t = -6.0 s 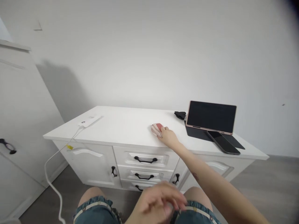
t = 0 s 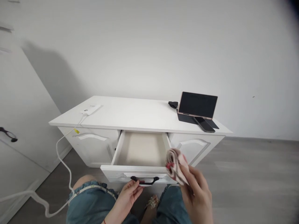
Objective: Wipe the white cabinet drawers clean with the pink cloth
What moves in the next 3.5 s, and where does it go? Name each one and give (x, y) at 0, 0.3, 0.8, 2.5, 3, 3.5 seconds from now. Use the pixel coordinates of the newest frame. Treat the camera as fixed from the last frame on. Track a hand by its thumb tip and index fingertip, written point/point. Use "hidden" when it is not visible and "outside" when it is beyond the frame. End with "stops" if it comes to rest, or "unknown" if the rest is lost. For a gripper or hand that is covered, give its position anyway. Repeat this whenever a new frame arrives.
pink and cream cloth: (177, 166) (176, 174) (116, 177) (137, 181) (160, 182) (180, 180)
white drawer with black handle: (144, 175) (146, 175) hidden (145, 175) (144, 175) (145, 166)
right hand: (182, 177)/(178, 165) (169, 182)/(171, 172) (124, 183)/(120, 176) (137, 183)/(137, 180) (162, 187)/(160, 181) (177, 181)/(182, 180)

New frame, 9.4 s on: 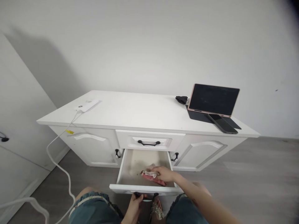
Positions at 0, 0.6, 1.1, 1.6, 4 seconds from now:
pink and cream cloth: (152, 176) (167, 169) (125, 170) (137, 179) (170, 177)
white drawer with black handle: (147, 191) (147, 174) (147, 175) (147, 174) (147, 173)
left hand: (145, 193)/(141, 193) (143, 178)/(140, 180) (136, 173)/(137, 174) (137, 179)/(139, 176) (144, 177)/(142, 178)
right hand: (157, 177)/(149, 173) (167, 182)/(163, 168) (134, 182)/(132, 174) (139, 185)/(137, 181) (169, 176)/(169, 174)

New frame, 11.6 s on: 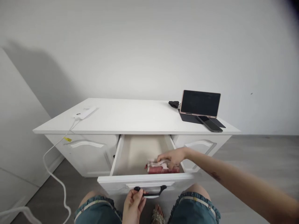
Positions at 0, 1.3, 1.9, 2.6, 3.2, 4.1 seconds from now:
pink and cream cloth: (161, 167) (119, 163) (179, 159) (129, 173) (162, 160) (167, 186)
white drawer with black handle: (149, 184) (148, 160) (148, 159) (148, 159) (148, 159) (146, 145)
left hand: (142, 190)/(137, 195) (142, 163)/(141, 163) (141, 167)/(138, 168) (117, 181)/(112, 183) (143, 168)/(142, 165) (143, 147)/(141, 151)
right hand: (171, 168)/(157, 161) (124, 171)/(120, 171) (177, 166)/(180, 158) (130, 170)/(130, 169) (163, 164)/(157, 159) (166, 187)/(163, 185)

